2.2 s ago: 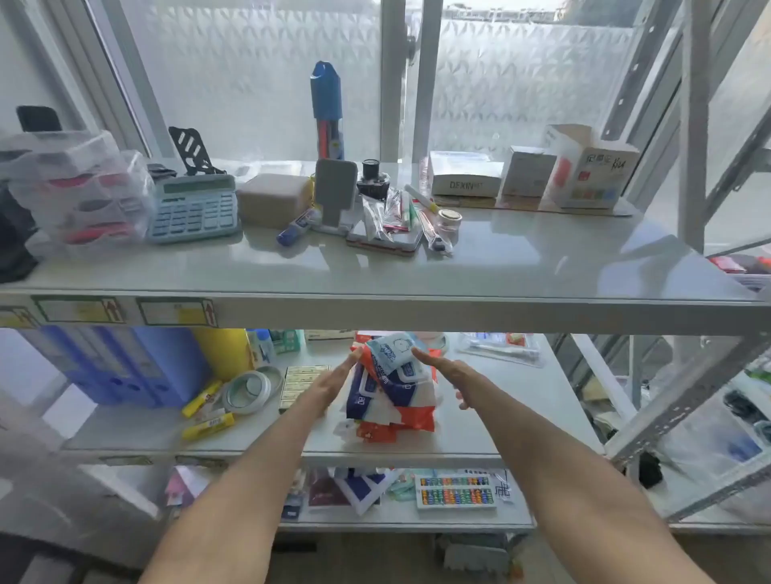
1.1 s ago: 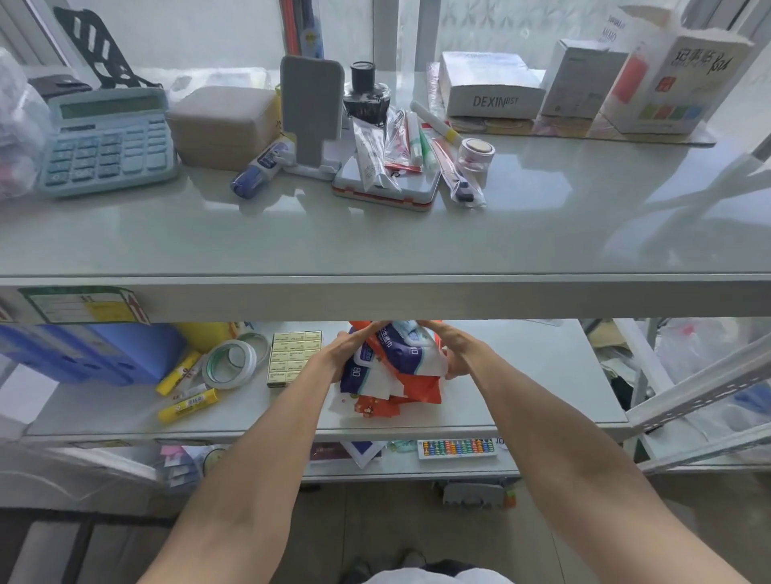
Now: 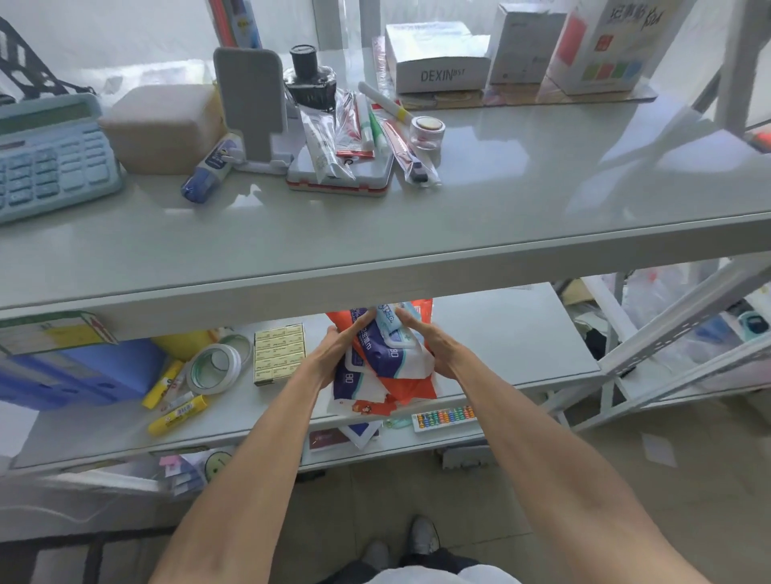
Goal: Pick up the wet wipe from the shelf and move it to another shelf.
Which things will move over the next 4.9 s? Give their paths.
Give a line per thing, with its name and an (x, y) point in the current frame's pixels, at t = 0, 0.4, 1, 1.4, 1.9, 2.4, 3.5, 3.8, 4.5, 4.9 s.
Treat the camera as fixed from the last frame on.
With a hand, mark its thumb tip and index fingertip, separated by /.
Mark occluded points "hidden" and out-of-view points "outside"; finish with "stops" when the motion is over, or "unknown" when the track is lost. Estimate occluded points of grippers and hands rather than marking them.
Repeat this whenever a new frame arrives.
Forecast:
small light blue wipe packet: (393, 323) (428, 317) outside outside outside outside outside outside outside outside
purple and white wipe pack: (392, 349) (422, 350) (705, 512) outside outside outside outside outside outside outside
purple and white wipe pack: (355, 378) (382, 377) (627, 489) outside outside outside outside outside outside outside
orange and white wipe pack: (400, 382) (427, 396) (670, 563) outside outside outside outside outside outside outside
orange and white wipe pack: (420, 349) (457, 347) (763, 551) outside outside outside outside outside outside outside
orange and white wipe pack: (365, 406) (386, 409) (597, 513) outside outside outside outside outside outside outside
left hand: (376, 315)/(361, 327) (415, 319)/(414, 324) (757, 482)/(719, 460) outside outside outside outside outside outside outside
right hand: (390, 314)/(387, 326) (430, 322)/(443, 327) (763, 494)/(715, 477) outside outside outside outside outside outside outside

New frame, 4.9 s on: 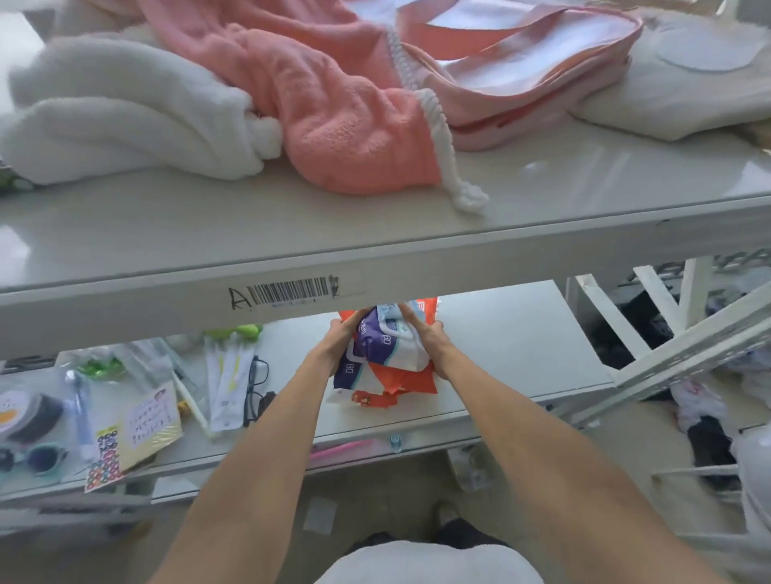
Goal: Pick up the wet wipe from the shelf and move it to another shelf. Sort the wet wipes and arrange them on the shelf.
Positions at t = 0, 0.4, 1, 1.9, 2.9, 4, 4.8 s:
small light blue wipe packet: (393, 317) (395, 300) (473, 291) (550, 350) (550, 354) (555, 356) (554, 343)
small light blue wipe packet: hidden (421, 338) (421, 338) (421, 338) (421, 338) (419, 333) (497, 355)
purple and white wipe pack: (388, 341) (382, 332) (387, 327) (383, 333) (383, 333) (377, 326) (387, 335)
left hand: (376, 307)/(368, 328) (376, 298)/(365, 316) (377, 297)/(339, 299) (554, 387)/(540, 360) (546, 407)/(542, 362) (408, 324)/(402, 300) (501, 377)/(494, 353)
right hand: (397, 304)/(425, 323) (389, 294)/(405, 284) (474, 291)/(482, 283) (562, 369)/(558, 352) (556, 363)/(550, 349) (413, 333)/(422, 330) (545, 357)/(544, 344)

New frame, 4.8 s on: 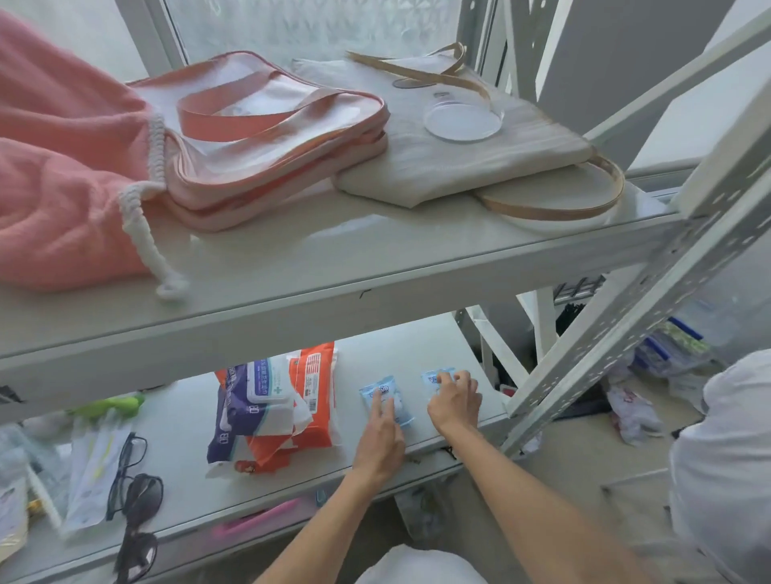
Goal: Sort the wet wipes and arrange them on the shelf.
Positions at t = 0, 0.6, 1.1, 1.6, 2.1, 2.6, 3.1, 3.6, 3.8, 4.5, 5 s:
small light blue wipe packet: (440, 382) (457, 386) (471, 384) stops
small light blue wipe packet: (385, 401) (417, 397) (443, 396) stops
purple and white wipe pack: (261, 395) (261, 395) (261, 395) (261, 395) (288, 377) (294, 374) (311, 372) (323, 371) (325, 371) (414, 388) (408, 394)
purple and white wipe pack: (227, 441) (227, 441) (227, 441) (227, 441) (227, 441) (231, 414) (218, 425) (216, 409) (198, 407) (368, 389) (357, 398)
left hand: (391, 424)/(388, 397) (414, 429)/(419, 395) (438, 426)/(445, 392) (421, 425)/(428, 390) (271, 364)/(264, 365) (245, 409)/(222, 424) (232, 416)/(208, 428) (218, 396)/(198, 414) (200, 395)/(181, 413) (373, 390)/(343, 373) (385, 416)/(349, 379)
right hand: (438, 396)/(439, 382) (462, 398)/(465, 382) (478, 393)/(484, 392) (476, 391)/(479, 384) (293, 378)/(318, 391) (278, 382)/(299, 371) (293, 383)/(313, 370) (309, 385)/(324, 367) (309, 386)/(329, 366) (401, 400)/(429, 383) (433, 382)/(436, 373)

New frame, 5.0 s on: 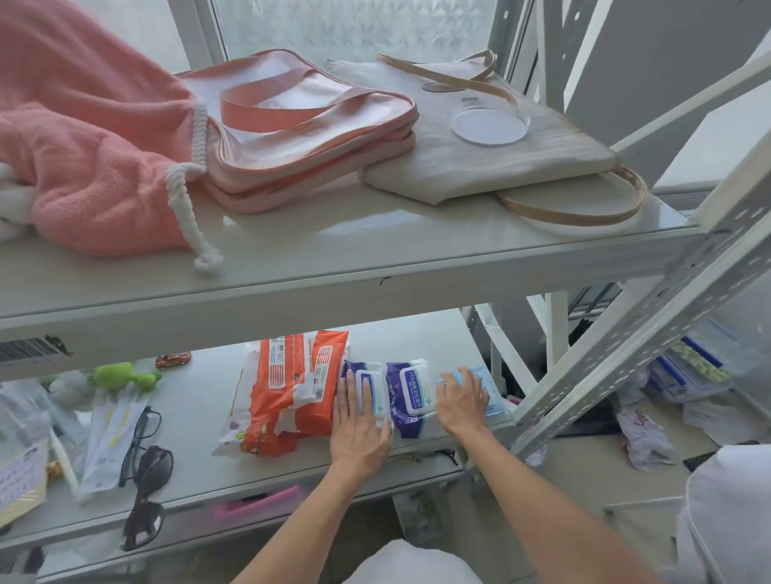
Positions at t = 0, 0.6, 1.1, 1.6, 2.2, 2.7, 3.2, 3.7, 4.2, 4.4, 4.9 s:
purple and white wipe pack: (412, 395) (412, 395) (420, 393) (385, 424) stops
orange and white wipe pack: (277, 377) (277, 377) (280, 370) (281, 369) (272, 374) (265, 373) (361, 353) (399, 358) (390, 365) stops
orange and white wipe pack: (320, 382) (320, 382) (320, 382) (320, 382) (302, 384) (347, 366) (368, 400) (392, 400) stops
orange and white wipe pack: hidden hidden hidden hidden hidden (296, 382) (296, 382) (316, 383) (321, 381) (310, 380) (304, 401)
orange and white wipe pack: (251, 419) (251, 419) (251, 419) (251, 419) (251, 419) (251, 419) (251, 419) (251, 419) (251, 419) (251, 419) (254, 394)
left hand: (391, 411)/(358, 373) (415, 416)/(387, 378) (312, 375)/(293, 359) (271, 396)/(247, 387) (267, 397)/(238, 404) (254, 399)/(243, 400) (351, 375)/(344, 368) (346, 393)/(298, 381) (356, 410)/(305, 379) (330, 385)/(304, 389) (281, 406)/(287, 385)
right hand: (440, 383)/(444, 375) (452, 397)/(459, 372) (399, 375)/(390, 361) (274, 376)/(306, 372) (307, 387)/(329, 380) (351, 354)/(368, 354) (362, 334)/(359, 351) (383, 366)/(419, 349) (388, 383)/(408, 368) (392, 369)/(421, 343) (294, 420)/(335, 377)

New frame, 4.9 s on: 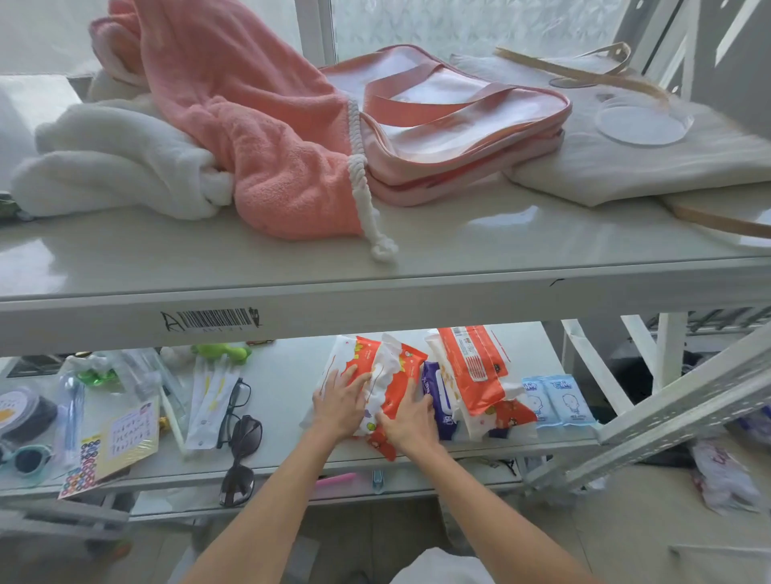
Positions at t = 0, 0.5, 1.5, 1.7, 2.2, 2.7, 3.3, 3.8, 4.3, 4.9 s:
orange and white wipe pack: (475, 366) (475, 366) (475, 366) (475, 366) (468, 352) (465, 347) (435, 354) (345, 402) (321, 379) (324, 382)
orange and white wipe pack: (494, 407) (494, 407) (494, 407) (494, 407) (494, 407) (494, 407) (494, 407) (494, 407) (494, 407) (468, 374)
orange and white wipe pack: (395, 391) (377, 383) (372, 381) (363, 381) stops
orange and white wipe pack: (346, 379) (333, 385) (328, 388) (319, 392) (318, 390) (321, 384) (321, 382) (307, 370) hidden hidden
left hand: (362, 393)/(366, 374) (345, 426)/(344, 394) (338, 426)/(336, 389) (325, 432)/(328, 395) (353, 409)/(337, 384) (346, 398)/(330, 370) (319, 434)/(312, 397) (342, 395)/(340, 395) (312, 369)/(307, 375) (314, 380)/(313, 383)
right hand: (376, 409)/(415, 372) (348, 425)/(381, 371) (358, 402)/(379, 368) (345, 406)/(364, 372) (448, 366)/(494, 345) (444, 364)/(492, 336) (416, 359)/(454, 336) (360, 397)/(346, 411) (361, 403)/(361, 390) (447, 390)/(495, 373)

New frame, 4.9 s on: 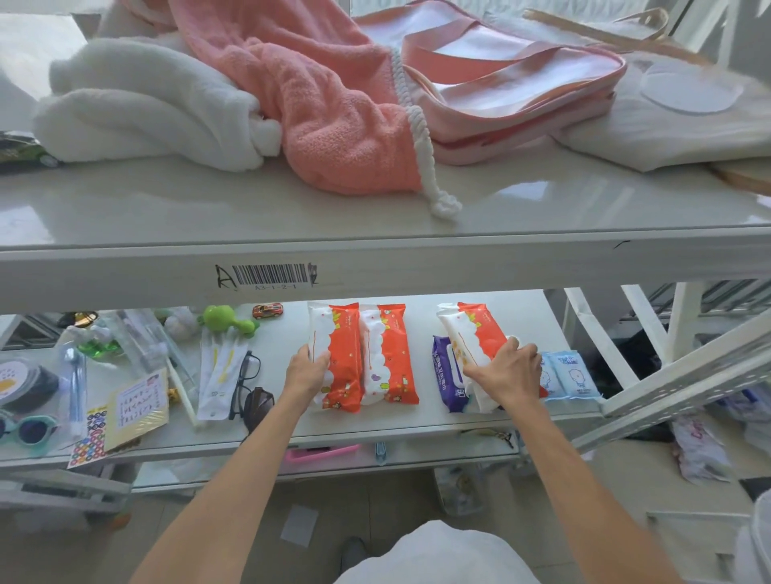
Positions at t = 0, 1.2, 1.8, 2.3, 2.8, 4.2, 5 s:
orange and white wipe pack: (485, 347) (388, 343) (391, 349) (395, 347) (389, 355) stops
orange and white wipe pack: (467, 364) (467, 364) (467, 364) (483, 339) (473, 327) (371, 337) (342, 350)
left hand: (326, 353)/(324, 356) (339, 352)/(312, 348) (381, 376)/(377, 341) (405, 375)/(391, 340) (343, 356)/(299, 345) (333, 360)/(329, 348) (312, 347)/(325, 352)
right hand: (461, 363)/(508, 348) (348, 354)/(379, 327) (389, 316)/(389, 308) (454, 321)/(472, 317) (448, 331)/(480, 323) (396, 309)/(407, 314) (352, 328)/(347, 332)

